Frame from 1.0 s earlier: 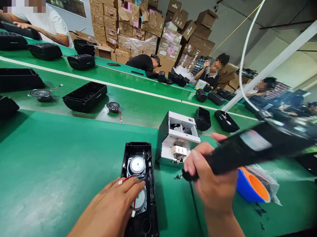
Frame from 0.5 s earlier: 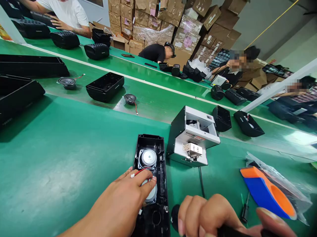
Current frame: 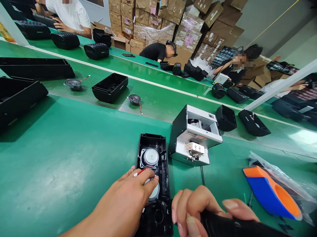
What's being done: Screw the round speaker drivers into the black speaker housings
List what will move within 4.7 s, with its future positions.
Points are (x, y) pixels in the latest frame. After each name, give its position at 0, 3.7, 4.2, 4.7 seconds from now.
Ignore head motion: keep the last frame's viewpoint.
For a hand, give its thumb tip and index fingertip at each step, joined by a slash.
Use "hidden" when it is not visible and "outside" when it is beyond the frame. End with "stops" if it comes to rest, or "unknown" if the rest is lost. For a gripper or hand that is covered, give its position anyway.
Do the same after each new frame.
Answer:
black electric screwdriver: (238, 228) outside (303, 145) (283, 164)
right hand: (199, 215)/(196, 227) (264, 181)/outside (220, 139)/(252, 127) unknown

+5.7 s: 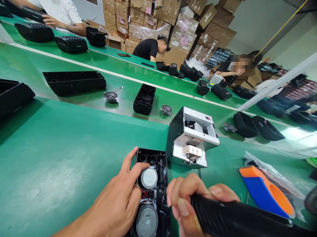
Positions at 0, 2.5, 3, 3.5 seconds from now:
black electric screwdriver: (240, 219) (247, 222) (210, 203) outside
black speaker housing with two drivers: (150, 196) (147, 194) (144, 181) (144, 174)
left hand: (131, 180)/(147, 172) (125, 177)/(145, 168) (129, 176)/(140, 162) (142, 127)/(145, 123)
right hand: (184, 195)/(212, 196) (181, 207)/(205, 201) (139, 210)/(180, 167) (256, 149)/outside

